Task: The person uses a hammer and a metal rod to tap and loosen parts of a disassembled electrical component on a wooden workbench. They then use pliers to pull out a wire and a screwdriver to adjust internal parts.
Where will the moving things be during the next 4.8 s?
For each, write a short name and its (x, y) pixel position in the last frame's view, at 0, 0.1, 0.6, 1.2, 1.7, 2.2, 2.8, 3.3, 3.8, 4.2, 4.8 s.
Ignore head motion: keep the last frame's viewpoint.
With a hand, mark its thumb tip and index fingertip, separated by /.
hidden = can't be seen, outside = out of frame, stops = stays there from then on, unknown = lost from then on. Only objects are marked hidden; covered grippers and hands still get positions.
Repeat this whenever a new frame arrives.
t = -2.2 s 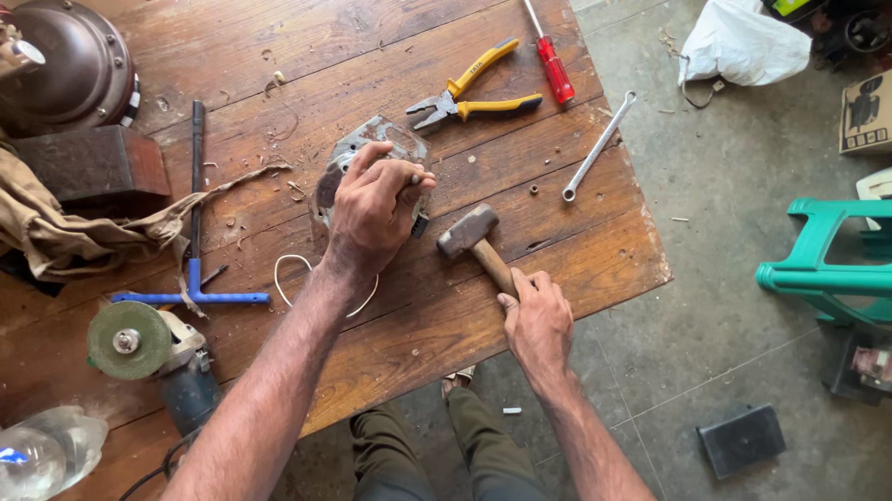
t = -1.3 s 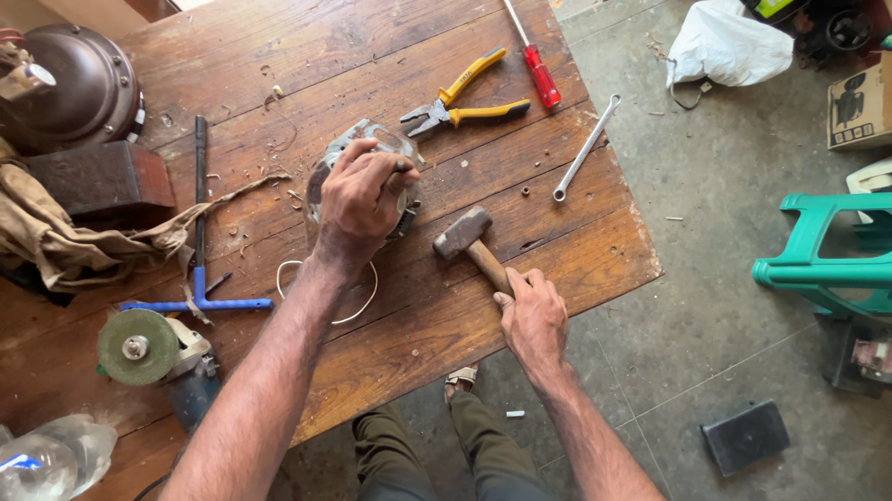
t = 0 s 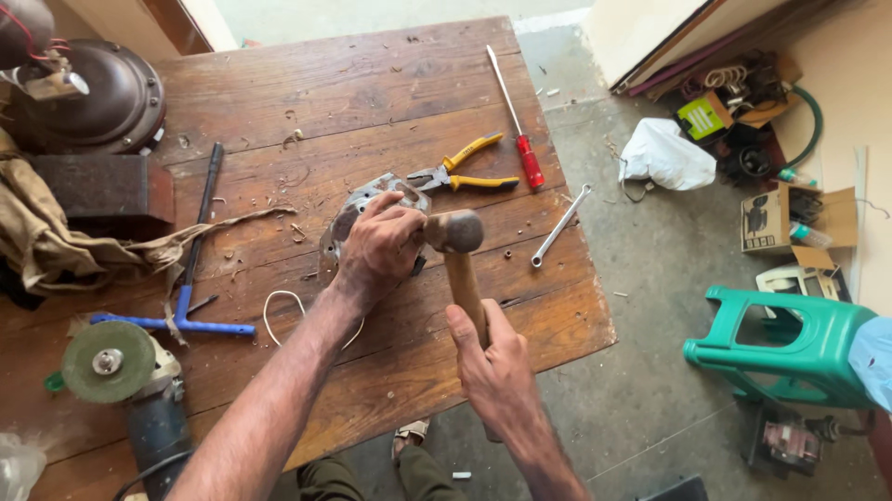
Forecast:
wooden-handled hammer: (460, 267) (471, 263) (479, 262) (451, 278) (495, 288) (490, 287) (478, 295) (462, 265) (474, 257) (488, 279) (475, 290)
thin metal rod: (421, 228) (421, 230) (424, 230) (415, 234) (375, 220) (374, 215) (417, 231) (417, 226) (422, 223) (408, 219) (374, 215)
electric motor with metal housing: (376, 223) (375, 223) (372, 225) (373, 225) (364, 233) (361, 232) (372, 231) (371, 227) (371, 221) (368, 227) (354, 231)
left hand: (423, 229)/(422, 228) (427, 233)/(426, 230) (427, 235)/(423, 232) (418, 234)/(423, 228) (395, 212)/(391, 218) (393, 213)/(387, 216) (426, 231)/(417, 232) (417, 226)/(418, 223) (429, 225)/(423, 221) (416, 220)/(414, 220) (393, 211)/(382, 217)
right hand: (452, 310)/(459, 333) (462, 315)/(463, 332) (468, 318)/(473, 338) (445, 318)/(456, 339) (480, 338)/(482, 358) (474, 334)/(474, 356) (466, 343)/(468, 361) (456, 308)/(462, 332) (467, 308)/(478, 327) (475, 323)/(472, 350) (463, 335)/(457, 362)

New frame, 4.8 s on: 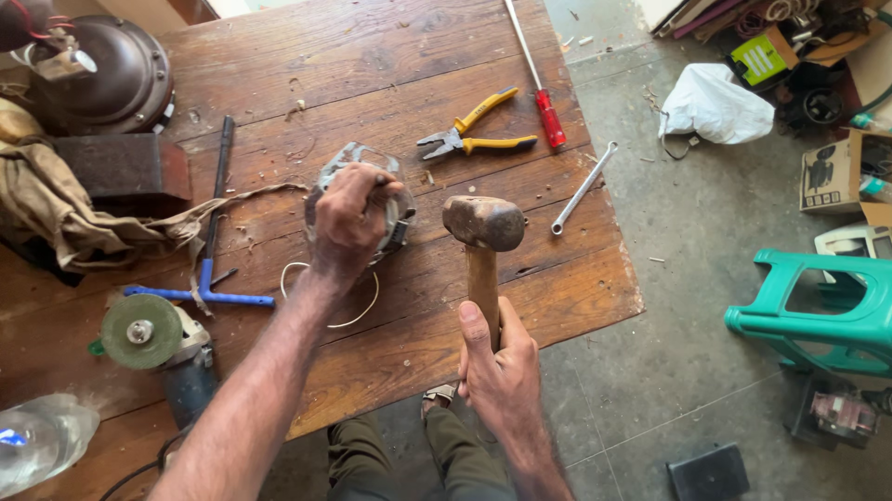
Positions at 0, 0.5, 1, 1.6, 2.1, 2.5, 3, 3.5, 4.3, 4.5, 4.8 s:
wooden-handled hammer: (481, 260) (467, 254) (454, 233) (473, 236) (488, 256) (485, 258) (471, 243) (458, 235) (491, 242) (493, 242) (506, 218)
thin metal rod: (379, 184) (415, 196) (414, 194) (429, 190) (399, 180) (400, 183) (421, 186) (416, 189) (408, 186) (419, 185) (417, 188)
electric motor with metal housing: (360, 202) (371, 198) (369, 198) (375, 189) (368, 196) (367, 197) (372, 191) (372, 188) (371, 199) stops
left hand: (398, 179)/(388, 186) (426, 194)/(415, 194) (422, 190)/(419, 189) (424, 194)/(432, 188) (411, 180)/(405, 182) (413, 184)/(407, 185) (422, 187)/(421, 186) (425, 178)/(424, 180) (415, 187)/(413, 186) (419, 184)/(423, 185) (420, 190)/(421, 186)
right hand: (468, 307)/(465, 333) (454, 302)/(456, 327) (446, 277)/(454, 302) (465, 284)/(485, 305) (478, 308)/(477, 335) (473, 308)/(474, 335) (463, 293)/(468, 319) (454, 286)/(463, 305) (479, 295)/(472, 319) (482, 291)/(478, 317) (483, 281)/(485, 297)

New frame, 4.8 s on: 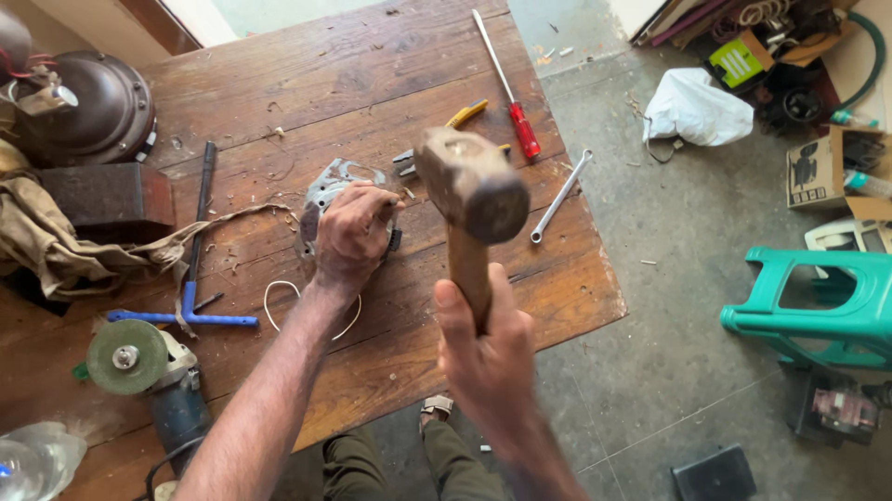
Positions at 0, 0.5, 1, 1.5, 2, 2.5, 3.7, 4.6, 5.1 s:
wooden-handled hammer: (468, 230) (439, 233) (432, 222) (412, 223) (435, 224) (417, 220) (485, 336) stops
thin metal rod: (390, 203) (390, 203) (388, 198) (381, 195) (388, 194) (385, 195) (384, 314) (356, 257) (372, 198)
left hand: (394, 206)/(394, 202) (395, 205)/(392, 198) (389, 199)/(391, 193) (380, 197)/(382, 190) (392, 199)/(389, 188) (393, 202)/(390, 190) (384, 304)/(376, 298) (387, 252)/(379, 244) (391, 189)/(380, 183)
right hand: (446, 292)/(453, 307) (438, 295)/(451, 314) (422, 262)/(437, 282) (409, 267)/(424, 287) (427, 262)/(435, 293) (410, 267)/(423, 296) (483, 365)/(492, 377) (487, 360)/(502, 369) (486, 366)/(502, 373)

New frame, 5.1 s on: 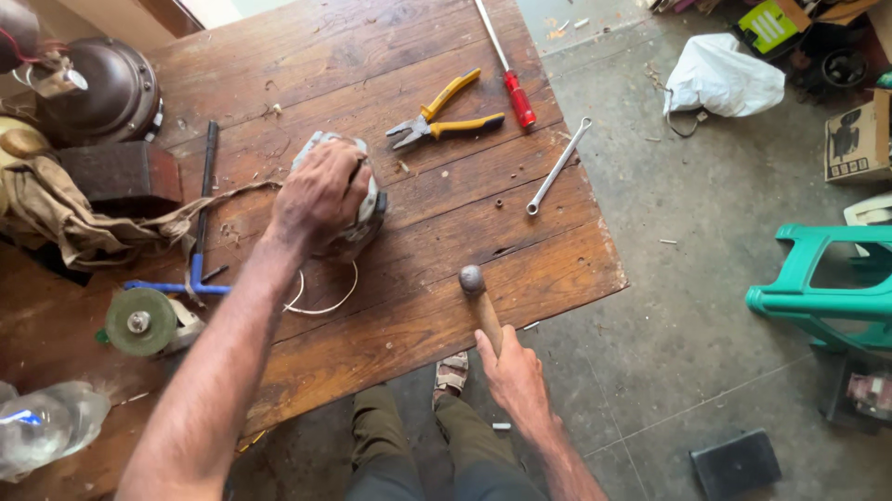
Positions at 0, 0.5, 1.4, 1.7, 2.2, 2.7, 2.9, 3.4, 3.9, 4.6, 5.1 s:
wooden-handled hammer: (481, 303) (478, 305) (476, 308) (478, 306) (479, 305) (477, 303) (476, 303) (476, 302) (414, 279) (435, 273) (436, 290)
thin metal rod: (357, 167) (349, 185) (370, 206) (375, 223) (382, 230) (381, 233) (380, 234) (386, 235) (384, 235) (371, 218) (388, 223)
electric motor with metal housing: (336, 192) (328, 219) (335, 212) (331, 213) (328, 212) (328, 209) (325, 209) (326, 212) (323, 208) (301, 195) (334, 198)
left hand: (375, 157)/(366, 152) (366, 179)/(360, 181) (391, 204)/(383, 205) (390, 232)/(390, 223) (386, 233)/(389, 227) (383, 234)/(391, 231) (390, 237)/(390, 230) (389, 232)/(398, 228) (384, 238)/(392, 229) (373, 212)/(379, 207) (380, 229)/(389, 217)
right hand: (480, 336)/(498, 344) (474, 334)/(491, 346) (471, 340)/(487, 351) (472, 337)/(489, 349) (472, 335)/(490, 348) (469, 334)/(487, 346) (467, 333)/(487, 344) (466, 329)/(473, 350) (401, 316)/(403, 337) (414, 317)/(424, 344) (417, 326)/(416, 339)

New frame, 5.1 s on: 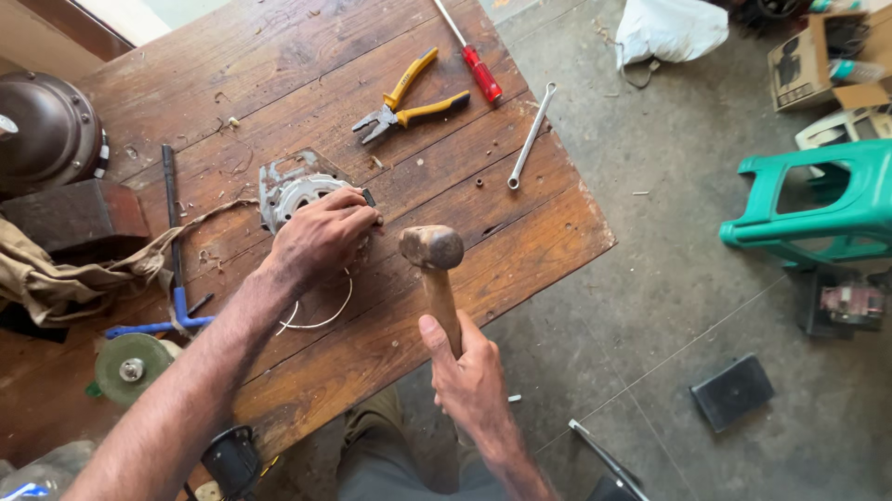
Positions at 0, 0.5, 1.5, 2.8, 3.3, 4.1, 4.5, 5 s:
wooden-handled hammer: (436, 281) (438, 280) (445, 292) (433, 270) (426, 266) (431, 274) (455, 296) (454, 307)
thin metal rod: (374, 221) (374, 235) (360, 217) (336, 194) (341, 192) (329, 188) (319, 180) (332, 204)
electric motor with metal housing: (314, 206) (308, 211) (308, 222) (299, 215) (294, 215) (297, 213) stops
left hand: (366, 229)/(374, 215) (356, 242)/(375, 224) (361, 221)/(364, 214) (347, 197)/(344, 194) (349, 200)/(342, 193) (348, 192)/(332, 189) (341, 188)/(329, 183) (352, 205)/(343, 201)
right hand: (425, 320)/(424, 333) (431, 320)/(429, 335) (437, 329)/(435, 345) (426, 310)/(423, 327) (416, 306)/(419, 328) (423, 311)/(420, 326) (447, 324)/(450, 348) (450, 335)/(459, 348)

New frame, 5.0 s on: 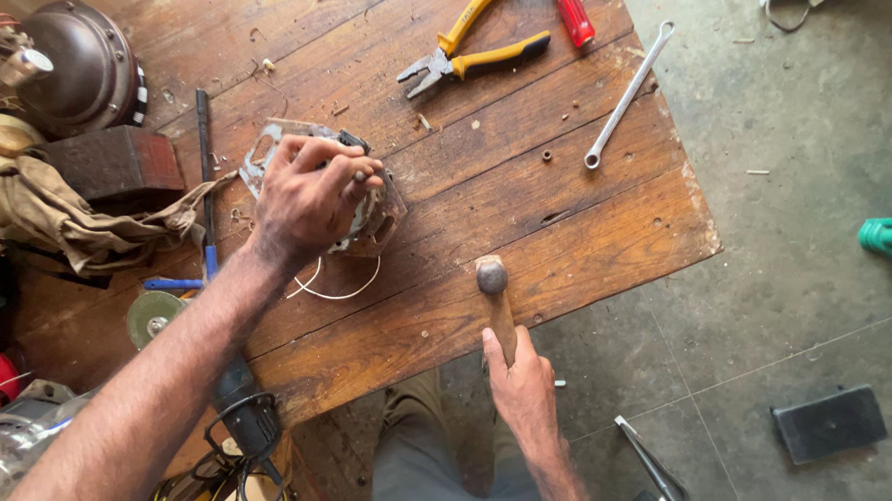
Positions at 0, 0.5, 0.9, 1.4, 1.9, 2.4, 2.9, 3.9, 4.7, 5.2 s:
wooden-handled hammer: (496, 302) (498, 299) (499, 300) (532, 320) (556, 330) (560, 327) (528, 317) (513, 313) (498, 258) (414, 219)
thin metal rod: (357, 177) (356, 173) (314, 173) (294, 132) (298, 152) (289, 186) (363, 172) (360, 176) (385, 167) (381, 175)
electric motor with metal housing: (321, 186) (318, 187) (315, 192) (313, 180) (301, 178) (284, 180) (312, 178) (316, 183) stops
left hand: (379, 180)/(371, 173) (377, 176)/(365, 176) (344, 161)/(338, 131) (314, 138)/(310, 132) (319, 156)/(312, 145) (313, 181)/(306, 163) (378, 185)/(373, 162) (380, 182)/(371, 166) (385, 178)/(382, 169) (381, 175)/(377, 167)
right hand: (487, 335)/(497, 349) (491, 333)/(505, 346) (491, 332)/(503, 342) (519, 355)/(530, 345) (528, 359)/(536, 349) (531, 361)/(538, 351) (518, 351)/(525, 340) (500, 342)/(511, 343) (478, 311)/(483, 315) (402, 274)/(422, 300)

